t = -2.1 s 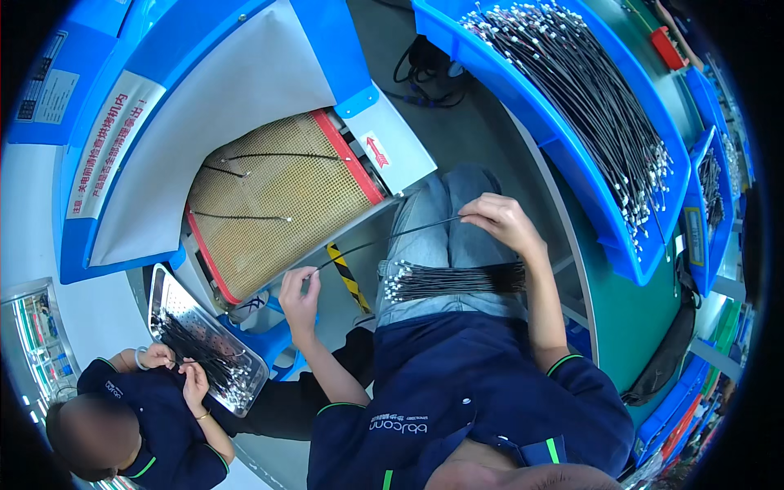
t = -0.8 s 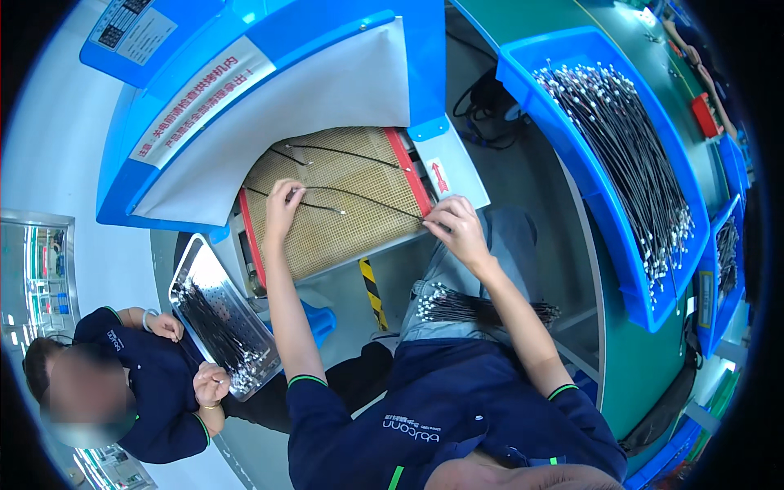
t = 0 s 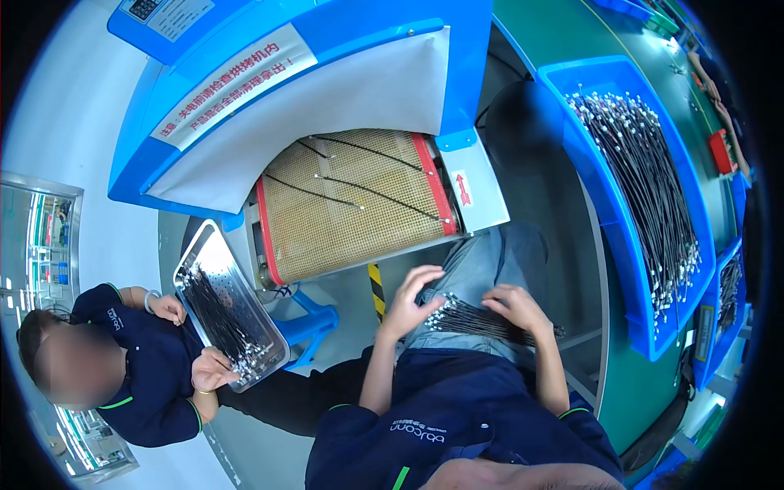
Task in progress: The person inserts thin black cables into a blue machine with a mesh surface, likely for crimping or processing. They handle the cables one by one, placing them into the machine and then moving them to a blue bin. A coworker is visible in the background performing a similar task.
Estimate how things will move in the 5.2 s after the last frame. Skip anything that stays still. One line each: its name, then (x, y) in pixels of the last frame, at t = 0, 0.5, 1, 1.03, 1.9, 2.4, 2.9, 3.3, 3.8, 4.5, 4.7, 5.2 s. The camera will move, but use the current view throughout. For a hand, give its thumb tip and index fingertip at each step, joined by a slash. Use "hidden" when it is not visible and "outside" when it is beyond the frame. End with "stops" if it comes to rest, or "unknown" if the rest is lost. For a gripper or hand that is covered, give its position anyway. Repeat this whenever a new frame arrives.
thin black cable: hidden hidden (494, 307) (494, 307) (508, 311) (511, 305) (510, 304) (513, 300) (508, 301) (459, 280) (455, 282) (450, 287)
left hand: (442, 296)/(443, 273) (463, 286)/(471, 278) (459, 308)/(461, 300) (459, 308)/(461, 300) (466, 312)/(462, 304) (459, 305)/(457, 297) (459, 306)/(457, 300) (457, 303)/(457, 297) (456, 305)/(459, 301) (382, 291)/(381, 287) (380, 292)/(377, 287) (372, 293)/(372, 289)
right hand: (487, 303)/(486, 299) (494, 320)/(499, 314) (497, 310)/(500, 308) (497, 310)/(499, 307) (487, 310)/(483, 303) (487, 308)/(482, 299) (473, 307)/(476, 302) (479, 304)/(483, 298) (479, 305)/(483, 299) (523, 287)/(522, 280) stops

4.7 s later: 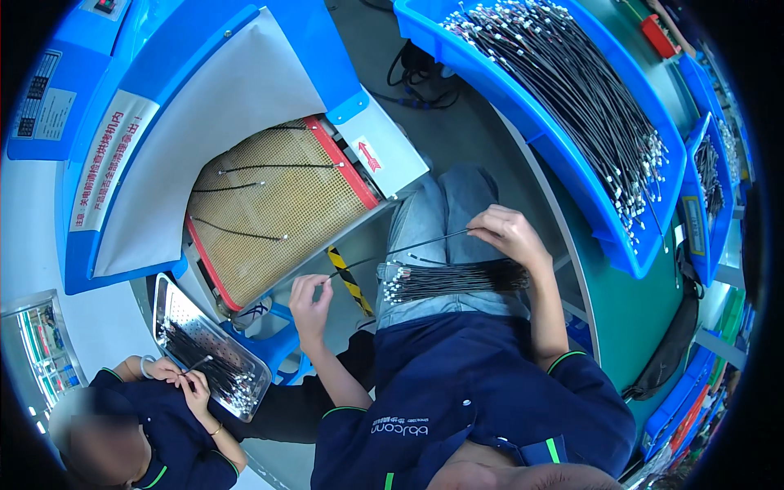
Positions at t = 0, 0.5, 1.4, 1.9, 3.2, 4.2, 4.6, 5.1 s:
thin black cable: (402, 249) (401, 255) (386, 263) (384, 257) (277, 176) stops
left hand: (328, 283)/(323, 280) (321, 286)/(318, 283) (319, 286)/(315, 283) (307, 285)/(303, 282) (261, 205)/(252, 192) (447, 298)/(453, 275) (455, 302)/(455, 284) (441, 311)/(437, 292)
right hand: (472, 234)/(473, 227) (472, 239)/(474, 231) (469, 246)/(474, 241) (462, 245)/(467, 239) (420, 228)/(417, 216) (463, 302)/(457, 284) (467, 281)/(462, 278) (468, 293)/(462, 285)

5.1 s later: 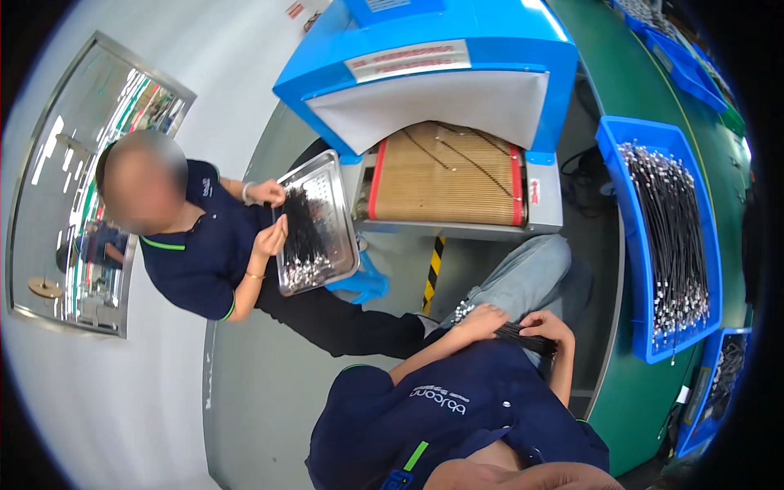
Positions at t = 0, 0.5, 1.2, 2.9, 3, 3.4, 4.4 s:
thin black cable: hidden hidden (536, 295) (547, 276) (547, 275) (548, 268) (510, 248)
left hand: (491, 337)/(500, 320) (485, 324)/(497, 308) (492, 285)/(493, 282) (491, 266)/(495, 260) (489, 264)/(492, 258) (481, 248)/(482, 237) (472, 242)/(477, 237)
right hand: (520, 336)/(519, 329) (514, 326)/(519, 324) (532, 298)/(533, 294) (536, 283)/(538, 276) (539, 283)/(540, 275) (544, 276)/(546, 269) (546, 274)/(550, 270)

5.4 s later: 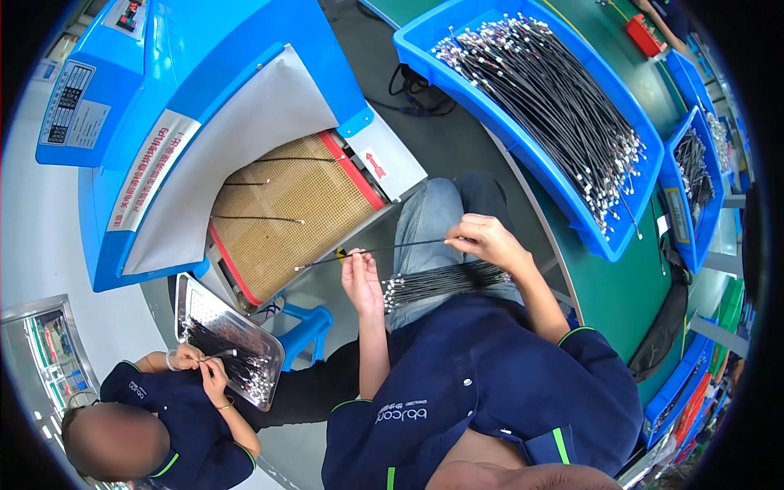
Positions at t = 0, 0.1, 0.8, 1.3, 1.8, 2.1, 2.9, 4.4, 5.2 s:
thin black cable: (392, 246) (390, 247) (282, 228) (280, 206) (288, 176) stops
thin black cable: hidden hidden hidden hidden hidden hidden (447, 256) (469, 247) (455, 243)
left hand: (353, 257)/(354, 249) (354, 255)/(355, 248) (294, 211)/(296, 207) (279, 190)/(282, 189) (279, 188)/(282, 187) (283, 195)/(286, 189) (391, 271)/(391, 262) (418, 265)/(416, 260) (403, 263)/(401, 258)
right hand: (450, 244)/(453, 238) (450, 243)/(453, 237) (459, 242)/(459, 233) (458, 250)/(458, 244) (459, 253)/(459, 248) (455, 265)/(454, 257) (457, 258)/(457, 253) (430, 265)/(428, 256) (442, 254)/(436, 246)

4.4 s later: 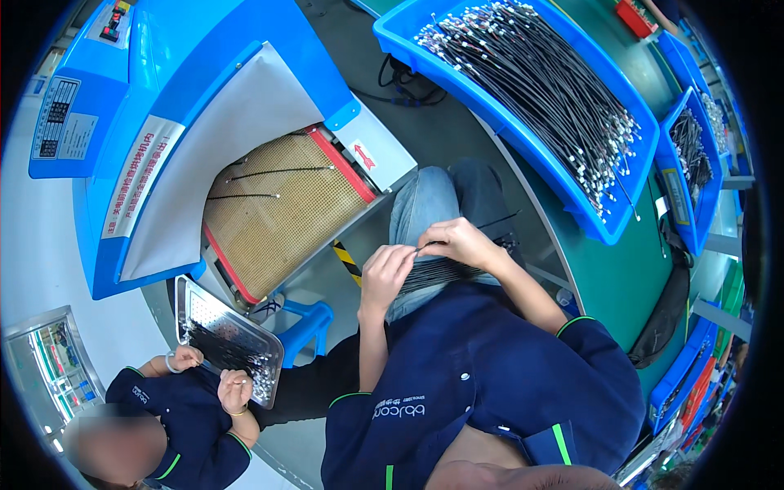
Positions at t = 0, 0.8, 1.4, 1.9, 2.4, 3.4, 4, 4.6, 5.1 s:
thin black cable: (463, 235) (449, 232) (442, 224) (431, 231) (400, 230) (400, 233) (398, 234) stops
left hand: (412, 255)/(410, 250) (397, 253)/(395, 249) (389, 242)/(379, 231) (407, 238)/(410, 231) (361, 245)/(362, 238) stops
right hand: (424, 255)/(422, 245) (435, 243)/(429, 235) (442, 231)/(442, 222) (428, 238)/(428, 230) (459, 225)/(459, 216) (468, 228)/(467, 218) (462, 228)/(460, 219) (461, 238)/(461, 230) (459, 239)/(465, 232)

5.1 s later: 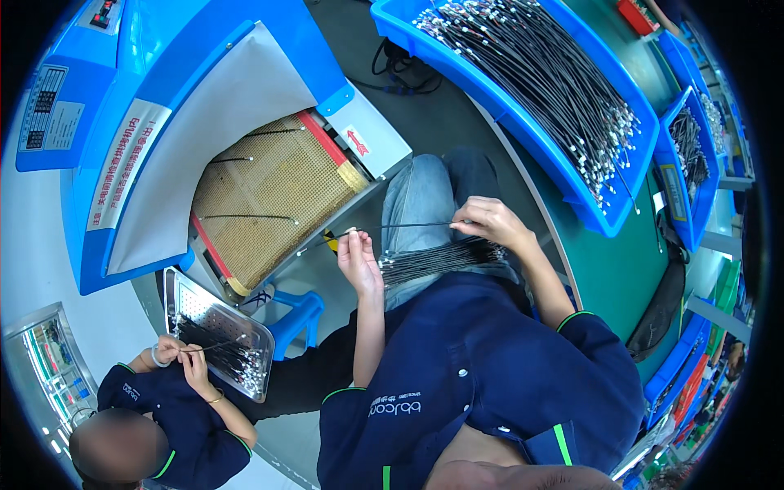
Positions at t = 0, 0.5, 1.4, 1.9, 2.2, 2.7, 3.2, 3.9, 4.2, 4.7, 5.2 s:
thin black cable: (387, 225) (387, 227) (310, 214) (287, 195) (294, 188) (295, 180) stops
thin black cable: hidden hidden hidden hidden hidden hidden (444, 242) (449, 244) (466, 235) stops
left hand: (350, 235)/(351, 229) (351, 234)/(352, 230) (298, 216)/(300, 213) (277, 192)/(280, 192) (276, 191)/(278, 188) (320, 215)/(320, 205) (387, 257)/(386, 244) (389, 265)/(391, 259) (409, 262)/(409, 254) (412, 257)/(412, 250) (408, 255)/(407, 249)
right hand: (455, 229)/(460, 221) (455, 229)/(463, 221) (455, 229)/(455, 210) (442, 243)/(442, 227) (439, 252)/(441, 239) (442, 249)/(444, 244) (449, 245)/(453, 238) (438, 253)/(433, 245) (430, 257)/(427, 250) (427, 256)/(427, 247) (432, 249)/(431, 243)

